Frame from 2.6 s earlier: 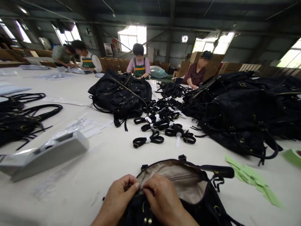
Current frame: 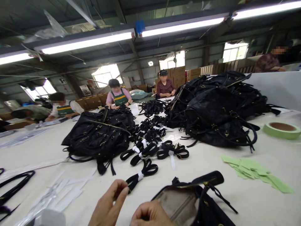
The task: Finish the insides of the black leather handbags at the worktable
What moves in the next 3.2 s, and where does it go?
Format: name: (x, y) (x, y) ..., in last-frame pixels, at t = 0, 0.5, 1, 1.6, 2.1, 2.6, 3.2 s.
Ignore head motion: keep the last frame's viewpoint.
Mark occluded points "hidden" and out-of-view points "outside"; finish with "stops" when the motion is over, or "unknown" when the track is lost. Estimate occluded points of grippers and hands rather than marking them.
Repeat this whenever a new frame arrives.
open black leather handbag with beige lining: (193, 206) (191, 208) (190, 210) (190, 210) (188, 213) (181, 217) (182, 212)
bundled black shoulder strap: (141, 175) (140, 181) (136, 193) (129, 215) (125, 213) (121, 220) (129, 206)

